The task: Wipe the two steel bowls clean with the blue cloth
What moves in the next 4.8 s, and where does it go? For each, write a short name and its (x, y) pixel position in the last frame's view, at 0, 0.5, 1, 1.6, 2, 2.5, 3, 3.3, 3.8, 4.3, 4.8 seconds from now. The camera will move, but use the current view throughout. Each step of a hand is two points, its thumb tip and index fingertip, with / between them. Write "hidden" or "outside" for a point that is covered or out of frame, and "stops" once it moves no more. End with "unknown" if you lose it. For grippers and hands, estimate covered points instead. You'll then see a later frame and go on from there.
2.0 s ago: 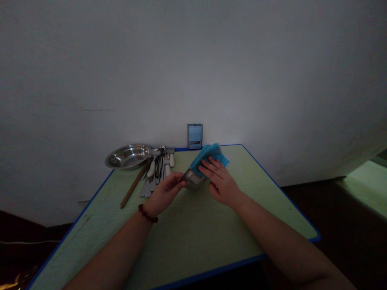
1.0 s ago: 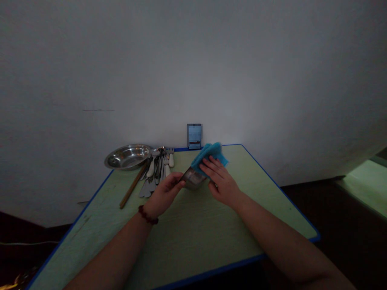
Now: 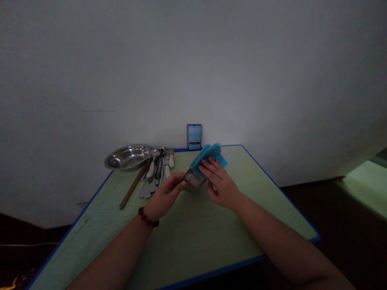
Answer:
left hand: (186, 182)/(188, 179) (186, 182)/(189, 177) (187, 182)/(189, 175) (190, 195)/(192, 180) (189, 193)/(193, 176) (190, 191)/(194, 176) (191, 191)/(193, 178) (191, 191)/(193, 178) (191, 191)/(194, 177) stops
right hand: (210, 185)/(197, 168) (205, 188)/(196, 169) (195, 197)/(197, 166) (198, 195)/(201, 163) (212, 186)/(202, 162) (212, 186)/(203, 161) (212, 185)/(202, 162) (212, 185)/(201, 162) (211, 185)/(202, 162) (211, 185)/(202, 163) (207, 187)/(201, 164)

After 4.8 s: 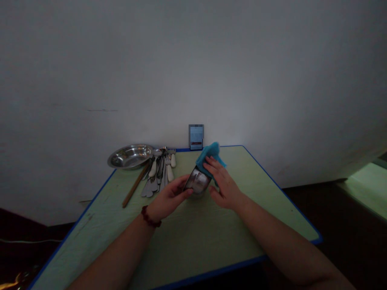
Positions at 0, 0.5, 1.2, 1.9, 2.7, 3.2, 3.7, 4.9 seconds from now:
left hand: (194, 191)/(198, 176) (193, 190)/(196, 174) (192, 202)/(196, 182) (193, 197)/(188, 192) (192, 200)/(194, 189) (192, 198)/(196, 186) (193, 197)/(196, 183) (193, 195)/(196, 180)
right hand: (209, 187)/(203, 165) (197, 201)/(201, 164) (198, 199)/(204, 163) (199, 196)/(207, 161) (200, 194)/(210, 159) (201, 193)/(209, 159) (201, 192)/(208, 161) (212, 177)/(207, 159)

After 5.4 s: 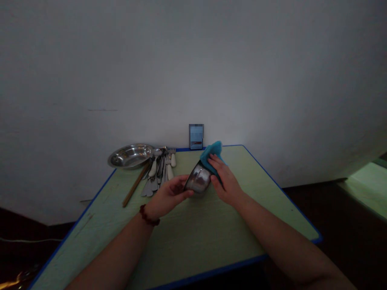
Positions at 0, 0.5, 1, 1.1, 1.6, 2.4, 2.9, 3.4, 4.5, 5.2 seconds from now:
left hand: (194, 194)/(194, 181) (196, 194)/(191, 185) (196, 193)/(193, 183) (196, 193)/(193, 182) (196, 192)/(193, 183) (196, 191)/(193, 181) (195, 194)/(196, 179) (194, 203)/(198, 177) (193, 200)/(198, 177) (195, 199)/(199, 175)

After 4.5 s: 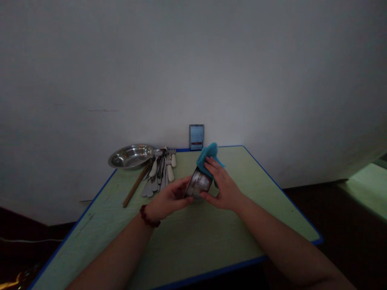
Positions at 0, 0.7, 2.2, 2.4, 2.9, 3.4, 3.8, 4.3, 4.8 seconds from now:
small deep steel bowl: (198, 184) (198, 185) (197, 186) (197, 187) (197, 188) (196, 189) (197, 190) stops
right hand: (200, 195)/(204, 164) (200, 196)/(203, 165) (205, 189)/(202, 166) stops

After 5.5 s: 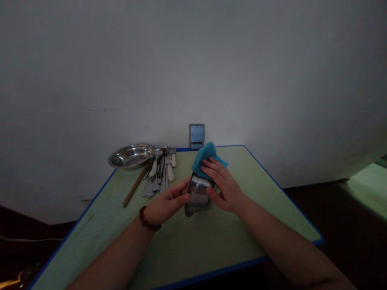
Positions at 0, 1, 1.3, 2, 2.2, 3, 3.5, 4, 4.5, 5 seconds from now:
small deep steel bowl: (199, 193) (200, 195) (197, 196) (196, 198) (196, 198) stops
blue cloth: (206, 160) (206, 161) (203, 162) (201, 164) stops
left hand: (190, 197)/(200, 178) (190, 198)/(199, 180) (188, 195)/(199, 180) (186, 192)/(196, 178) (186, 191)/(194, 180) (186, 190)/(195, 179) (186, 189)/(195, 178) (186, 188)/(196, 177) (186, 188)/(196, 176) (189, 208)/(199, 179)
right hand: (207, 191)/(200, 169) (206, 190)/(199, 169) (208, 180)/(197, 168) (208, 180)/(196, 172) (209, 181)/(195, 174) (209, 181)/(195, 174) (208, 183)/(194, 175) stops

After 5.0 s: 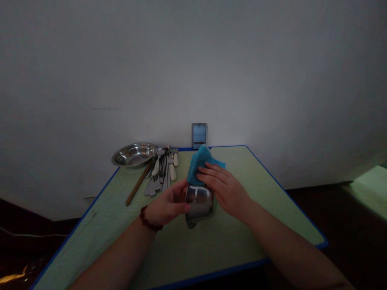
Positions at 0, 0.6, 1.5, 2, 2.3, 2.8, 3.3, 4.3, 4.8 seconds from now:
left hand: (191, 209)/(202, 180) (192, 212)/(202, 184) (191, 211)/(200, 182) (191, 208)/(201, 179) (192, 208)/(201, 179) (191, 208)/(200, 181) (192, 208)/(201, 182) (191, 203)/(200, 176) (189, 198)/(199, 175)

